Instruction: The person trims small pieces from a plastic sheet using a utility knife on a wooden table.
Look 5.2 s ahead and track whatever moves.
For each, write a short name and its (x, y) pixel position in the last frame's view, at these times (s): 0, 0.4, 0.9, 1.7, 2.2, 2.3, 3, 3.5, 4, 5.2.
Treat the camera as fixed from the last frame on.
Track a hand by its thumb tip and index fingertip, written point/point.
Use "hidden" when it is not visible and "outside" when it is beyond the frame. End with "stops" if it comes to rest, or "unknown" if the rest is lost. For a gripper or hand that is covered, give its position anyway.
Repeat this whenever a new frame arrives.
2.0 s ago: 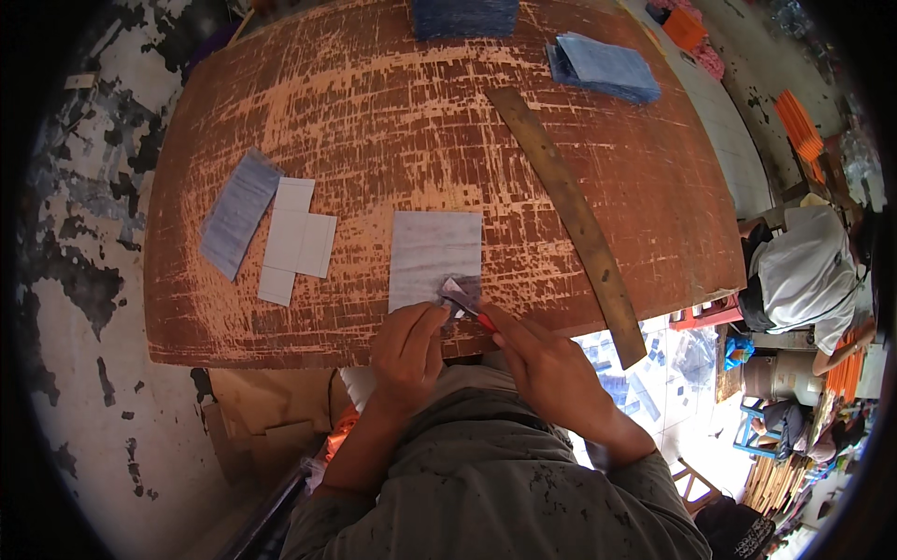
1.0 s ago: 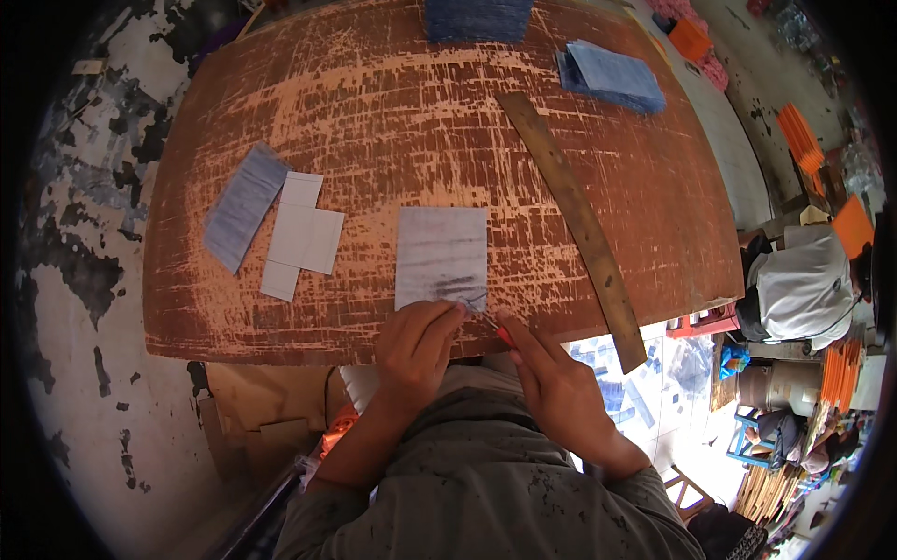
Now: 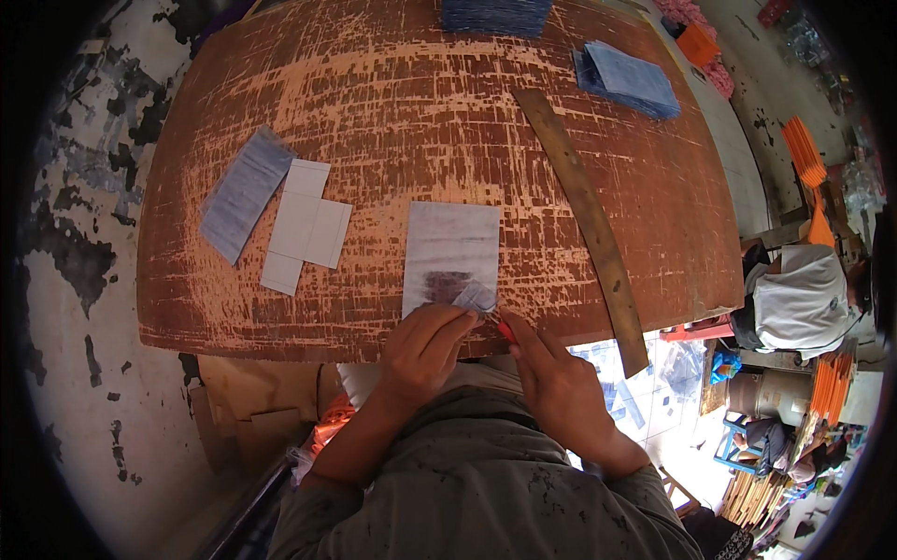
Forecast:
red utility knife: (503, 328) (495, 320) (488, 317) (534, 278) (521, 275) (521, 275) (498, 337) (498, 338) (500, 338) (494, 331)
left hand: (465, 327)/(468, 314) (467, 327)/(469, 314) (461, 324)/(466, 315) (444, 309)/(437, 300) (440, 307)/(434, 286) (443, 310)/(439, 284) (443, 303)/(442, 295) (446, 307)/(442, 300) (447, 308)/(443, 300) (448, 312)/(450, 303)
right hand: (514, 356)/(511, 314) (505, 350)/(504, 308) (498, 343)/(496, 303) (510, 320)/(518, 286) (483, 319)/(491, 288) (485, 318)/(493, 287) (504, 363)/(506, 321) (503, 365)/(505, 323) (506, 365)/(509, 324) (508, 361)/(512, 323)

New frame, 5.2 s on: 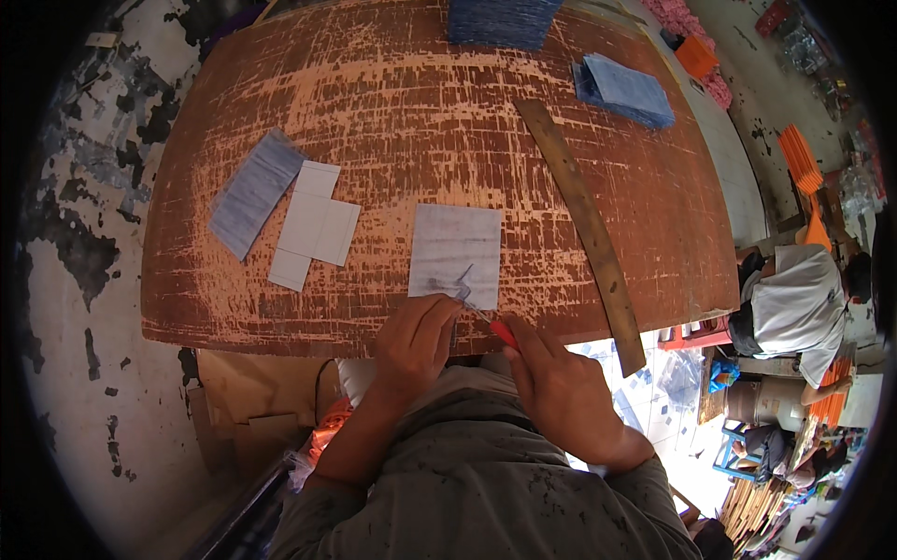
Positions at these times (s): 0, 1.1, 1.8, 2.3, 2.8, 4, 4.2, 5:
red utility knife: (496, 328) (482, 315) (500, 329) (495, 326) (492, 323) (488, 327) (484, 325) (471, 313)
left hand: (451, 311)/(453, 301) (440, 307)/(446, 302) (440, 299)/(437, 296) (438, 301)/(437, 297) (438, 306)/(442, 301) (437, 327)/(451, 313) stops
right hand: (509, 357)/(513, 320) (494, 341)/(498, 307) (509, 350)/(508, 313) (504, 349)/(506, 315) (505, 348)/(510, 322) (499, 351)/(512, 329) (496, 348)/(509, 329) (482, 337)/(496, 325)

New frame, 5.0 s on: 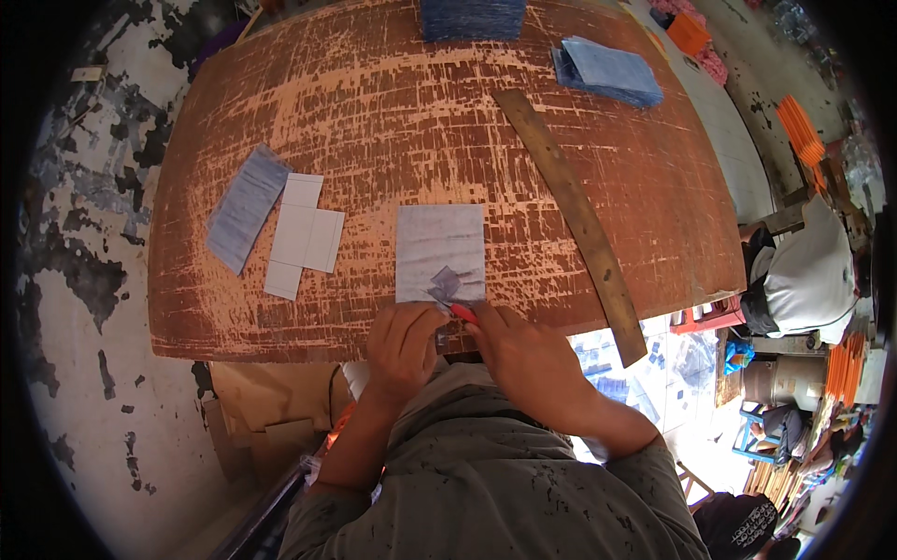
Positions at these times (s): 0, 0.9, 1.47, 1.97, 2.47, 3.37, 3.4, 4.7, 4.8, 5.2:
red utility knife: (460, 311) (513, 277) (517, 259) (478, 298) (480, 290) (482, 314) (481, 314) (483, 328) stops
left hand: (428, 324)/(439, 314) (420, 301)/(415, 298) (422, 298)/(412, 287) (457, 316)/(443, 285) (450, 311)/(444, 283) (435, 300)/(426, 289) (435, 300)/(426, 289) (433, 305)/(424, 294) stops
right hand: (471, 334)/(487, 321) (492, 312)/(503, 285) (480, 297)/(486, 266) (464, 320)/(465, 299) (465, 319)/(463, 297) (490, 342)/(487, 296) (490, 344)/(487, 296) (493, 360)/(488, 308) stops

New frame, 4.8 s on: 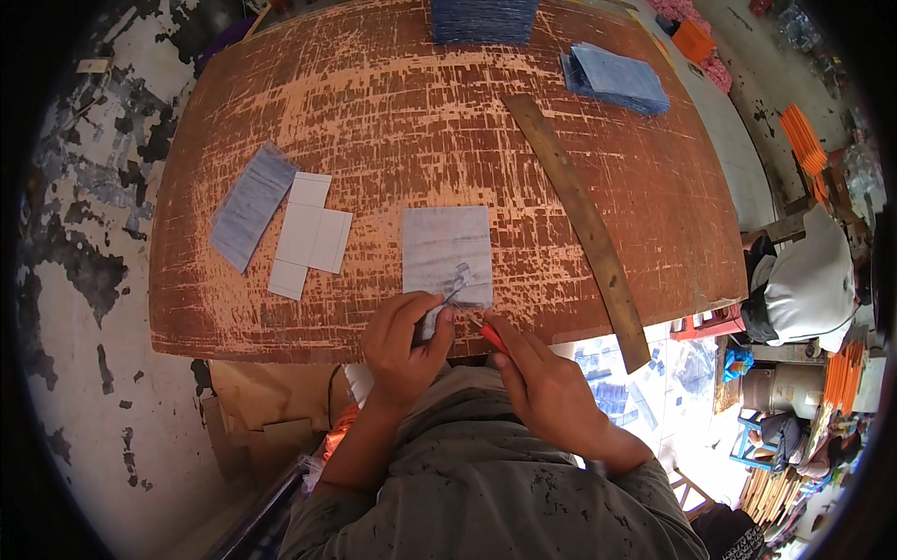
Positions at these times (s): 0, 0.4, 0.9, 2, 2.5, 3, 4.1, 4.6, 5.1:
red utility knife: (489, 332) (491, 334) (488, 331) (475, 317) (470, 311) (485, 290) (483, 325) stops
grey square plastic sheet: (447, 255) (447, 255) (447, 255) (447, 255) (447, 255) (458, 239) stops
right hand: (499, 364)/(495, 312) (505, 364)/(498, 314) (503, 364)/(501, 315) (494, 351)/(493, 304) (492, 342)/(485, 297) (497, 321)/(496, 280) (494, 355)/(493, 309) stops

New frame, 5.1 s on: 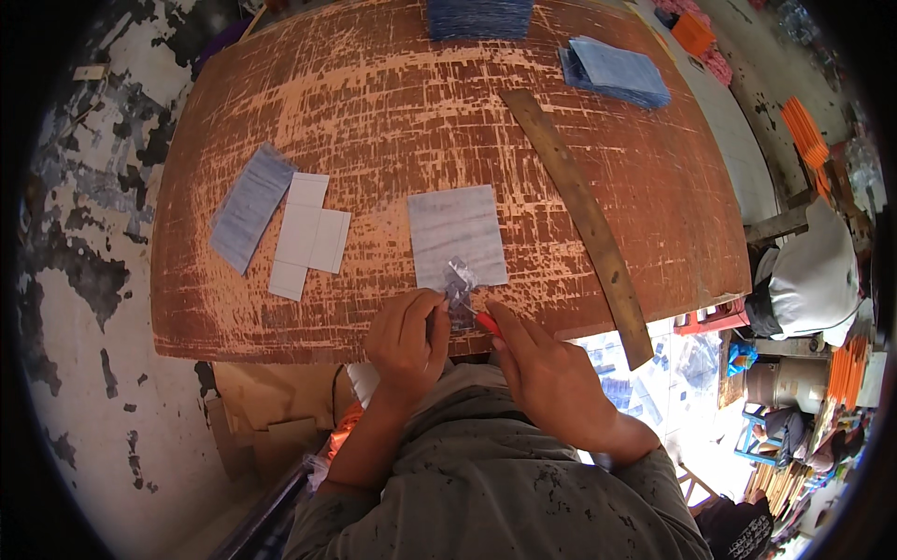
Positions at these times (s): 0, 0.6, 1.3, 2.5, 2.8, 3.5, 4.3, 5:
red utility knife: (484, 321) (476, 311) (465, 305) (493, 328) (492, 328) (497, 343) (505, 346) (510, 347)
small clear plastic piece: (457, 295) (456, 296) hidden (467, 299) (465, 299) (478, 307) stops
right hand: (500, 351)/(497, 307) (492, 341)/(490, 297) (482, 331)/(479, 295) (499, 353)/(501, 324) (497, 355)/(501, 327) (499, 371)/(504, 339) (506, 374)/(511, 338) (516, 376)/(522, 341)

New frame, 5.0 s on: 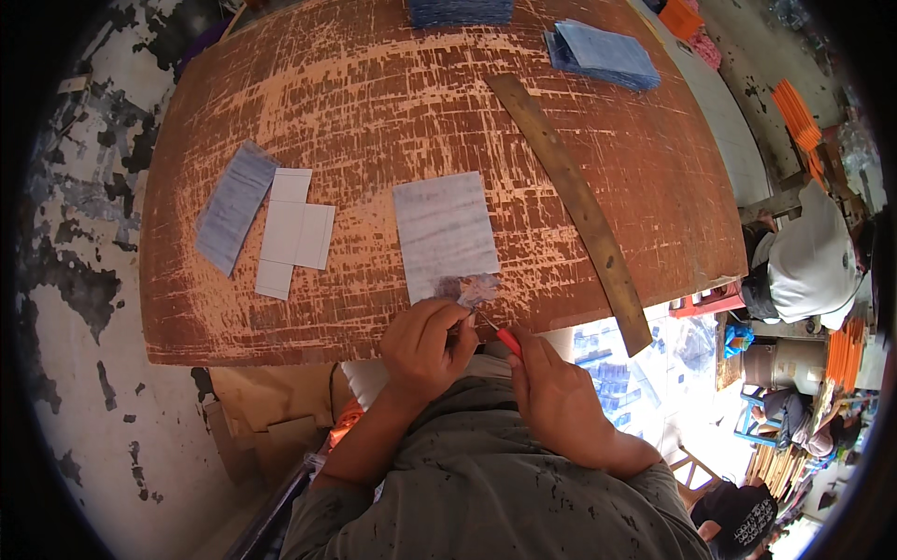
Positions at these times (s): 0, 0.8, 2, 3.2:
red utility knife: (505, 337) (499, 328) (491, 318) (524, 267)
left hand: (467, 317)/(461, 309) (469, 318)/(465, 312) (441, 300)/(432, 298) (428, 294)/(428, 292)
right hand: (511, 367)/(517, 331) (508, 356)/(515, 322) (489, 339)/(498, 313) (485, 304)/(492, 279)

